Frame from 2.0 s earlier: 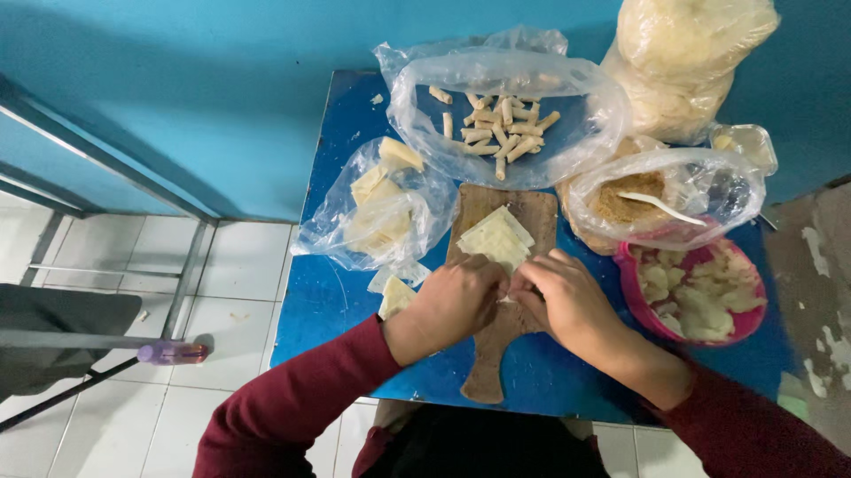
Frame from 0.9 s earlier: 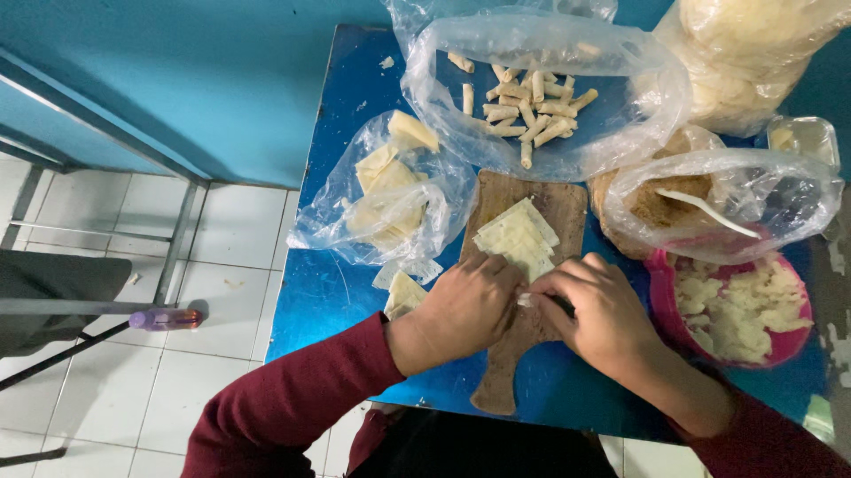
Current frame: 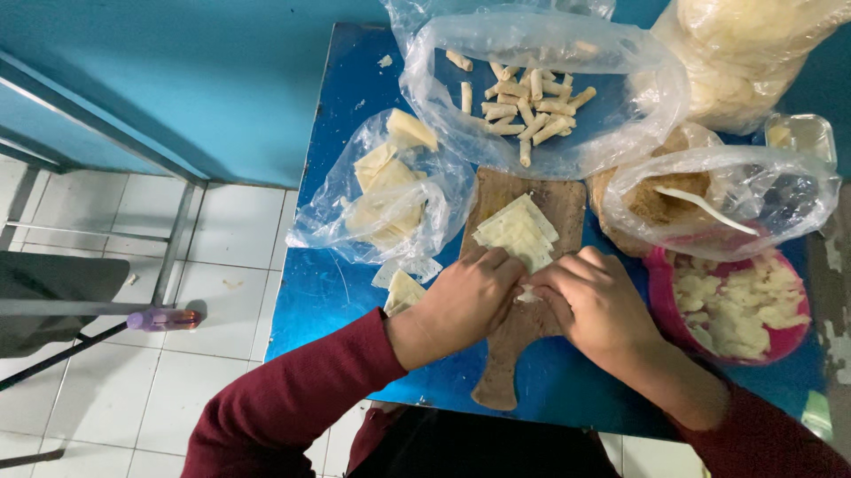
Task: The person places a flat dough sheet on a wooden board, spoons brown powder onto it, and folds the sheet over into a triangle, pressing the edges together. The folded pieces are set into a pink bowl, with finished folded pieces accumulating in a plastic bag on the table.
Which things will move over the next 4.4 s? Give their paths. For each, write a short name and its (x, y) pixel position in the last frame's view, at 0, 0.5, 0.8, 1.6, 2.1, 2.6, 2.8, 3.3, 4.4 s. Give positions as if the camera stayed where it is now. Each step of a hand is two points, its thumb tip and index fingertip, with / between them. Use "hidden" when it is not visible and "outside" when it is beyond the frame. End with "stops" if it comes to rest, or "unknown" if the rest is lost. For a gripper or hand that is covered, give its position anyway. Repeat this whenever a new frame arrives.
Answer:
white plastic spoon: (701, 203) (701, 203) (701, 203) (701, 203) (701, 203) (701, 203) (702, 204) (703, 205) (697, 236)
thin pale dough sheet: (523, 255) (520, 250) (520, 249) (518, 250) (527, 243) (575, 242) (597, 140) (565, 141) (565, 141)
left hand: (516, 294)/(518, 278) (506, 296)/(515, 277) (502, 297)/(507, 281) (503, 285)/(508, 270) (517, 288)/(515, 241) (519, 294)/(515, 247) (522, 293)/(514, 247) (521, 289)/(512, 252) (519, 290)/(504, 264)
right hand: (539, 295)/(535, 283) (538, 288)/(535, 276) (532, 287)/(531, 279) (536, 284)/(523, 269) (539, 278)/(532, 253) (573, 248)/(561, 225) (631, 177)/(634, 129) (712, 227)/(725, 206) (757, 236)/(738, 231)

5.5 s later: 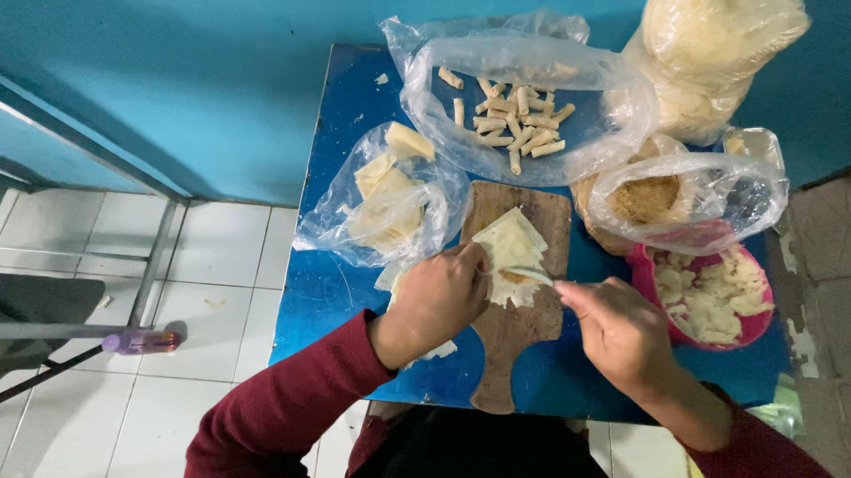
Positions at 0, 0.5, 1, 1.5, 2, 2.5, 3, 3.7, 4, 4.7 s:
white plastic spoon: (539, 276) (643, 245) (675, 209) stops
left hand: (484, 277)/(479, 267) (494, 280)/(492, 267) (508, 285)/(506, 270) (502, 297)/(507, 280) (498, 304)/(507, 286) (492, 320)/(499, 289) (496, 289)/(493, 272) (493, 289)/(491, 281) (485, 293)/(493, 280) (487, 286)/(489, 273)
right hand: (571, 297)/(562, 281) (680, 278)/(675, 261) (576, 279)/(579, 265) (531, 298)/(535, 283) (517, 303)/(524, 279) (520, 306)/(515, 293) (516, 290)/(519, 283) (512, 290)/(516, 280) (511, 292)/(509, 284) (508, 285)/(509, 275)

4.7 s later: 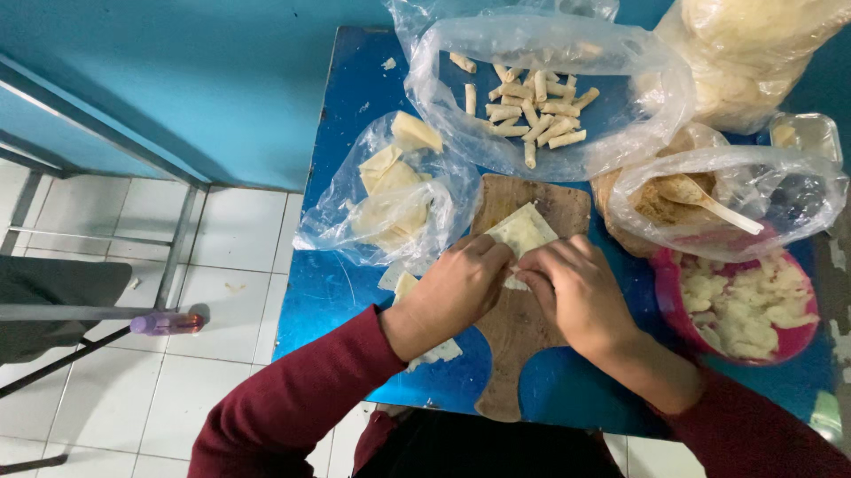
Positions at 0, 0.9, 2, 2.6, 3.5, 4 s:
white plastic spoon: (709, 203) (709, 203) (709, 203) (707, 182) (697, 172) (722, 177)
thin pale dough sheet: (521, 243) (520, 242) (529, 208) hidden hidden hidden
left hand: (502, 277)/(504, 264) (506, 272)/(505, 247) (524, 225)/(517, 213) (518, 90)/(534, 49) (505, 255)/(500, 237) (500, 253)/(495, 240)
right hand: (523, 277)/(525, 266) (532, 266)/(520, 248) (581, 212)/(575, 188) (703, 162)/(714, 150) (710, 171)/(706, 163) (764, 178)/(751, 171)

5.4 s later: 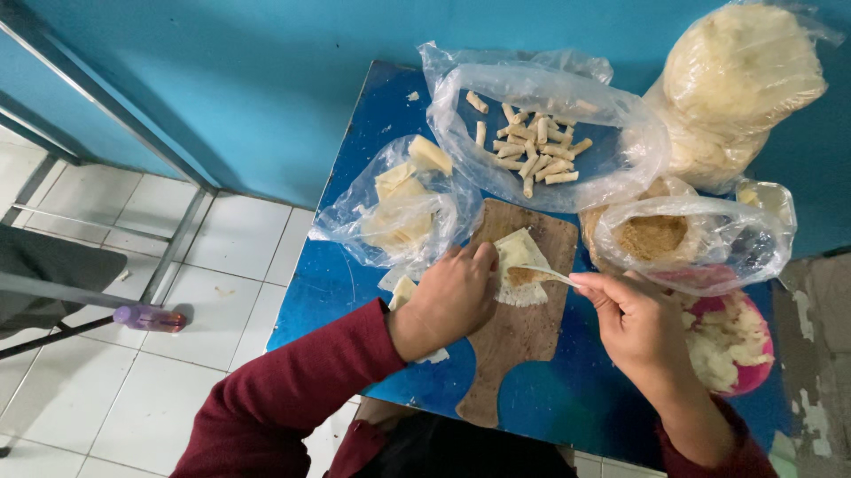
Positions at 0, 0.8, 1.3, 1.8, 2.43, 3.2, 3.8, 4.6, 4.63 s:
white plastic spoon: (548, 275) (555, 280) (715, 247) (682, 253) stops
left hand: (492, 279)/(490, 268) (501, 280)/(505, 262) (511, 282)/(516, 264) (512, 280)/(518, 257) (513, 280)/(525, 241) (507, 294)/(527, 275) (511, 298)/(517, 282) (513, 274)/(510, 262) (513, 273)/(511, 263)
right hand: (585, 285)/(578, 273) (592, 281)/(586, 274) (759, 265)/(760, 254) (552, 304)/(528, 290) (544, 295)/(552, 288) (530, 293)/(541, 276) (531, 293)/(534, 284) (533, 283)/(539, 273) (532, 282)/(538, 272)

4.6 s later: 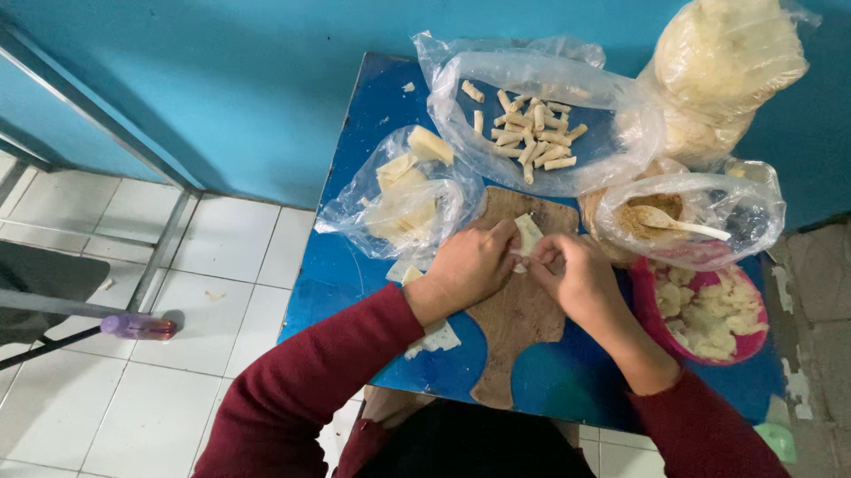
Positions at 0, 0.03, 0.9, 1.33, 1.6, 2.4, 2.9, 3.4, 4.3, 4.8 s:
white plastic spoon: (679, 226) (679, 226) (679, 226) (679, 226) (679, 226) (679, 226) (679, 226) (674, 221) (653, 209) (654, 242)
thin pale dough sheet: (525, 246) (525, 246) (521, 243) (520, 239) (519, 238) (512, 231) hidden hidden hidden hidden
thin pale dough sheet: hidden hidden hidden hidden hidden (517, 251) (517, 251) (532, 249) (513, 286) (511, 285)
stack of dough sheets: (527, 235) (527, 235) (527, 235) (527, 235) (527, 235) (527, 235) (527, 235) (531, 257) (527, 307) (523, 305)
left hand: (513, 256)/(510, 245) (513, 255)/(511, 246) (508, 252)/(505, 250) (505, 259)/(506, 251) (506, 255)/(510, 248) (497, 243)/(492, 231) (508, 234)/(507, 230) (518, 238)/(529, 214) (481, 281)/(500, 255) (480, 286)/(474, 281)
right hand: (533, 264)/(539, 254) (532, 264)/(538, 253) (524, 256)/(529, 247) (525, 263)/(524, 253) (530, 254)/(526, 246) (532, 252)/(524, 238) (558, 242)/(554, 233) (677, 225)/(685, 212) (661, 189)/(657, 188) (689, 248)/(679, 243)

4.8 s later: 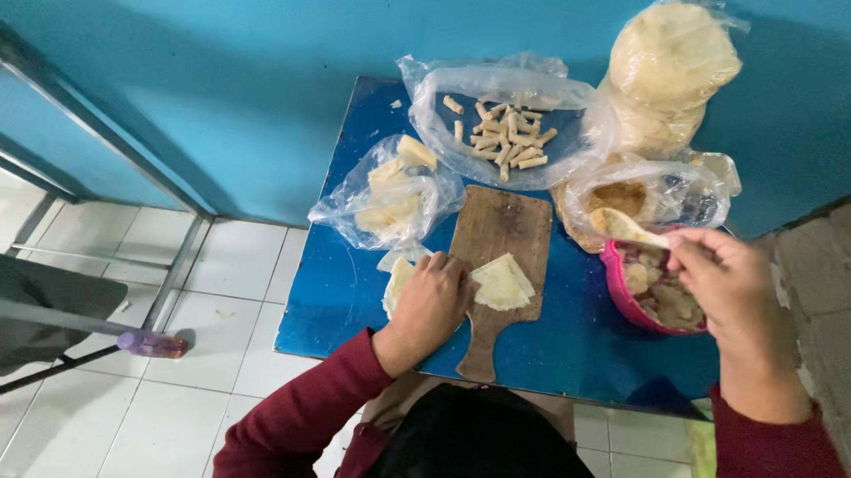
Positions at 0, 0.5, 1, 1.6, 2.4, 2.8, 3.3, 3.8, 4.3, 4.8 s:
white plastic spoon: (637, 235) (533, 287) (622, 240) (641, 208) stops
thin pale dough sheet: (501, 283) (501, 283) (501, 283) (519, 293) (515, 310) (512, 311) (510, 307) stops
left hand: (473, 286)/(467, 282) (472, 289)/(468, 278) (475, 283)/(474, 277) (509, 289)/(507, 282) (499, 342)/(509, 326) (502, 358)/(502, 326) (508, 337)/(503, 318) (498, 322)/(499, 310) (492, 325)/(498, 318) (492, 329)/(507, 309)
right hand: (674, 241)/(665, 238) (565, 298)/(561, 286) (655, 266)/(653, 255) (530, 316)/(547, 307) (544, 336)/(534, 313) (519, 353)/(519, 338) (515, 343)/(520, 329) (518, 336)/(520, 324) stops

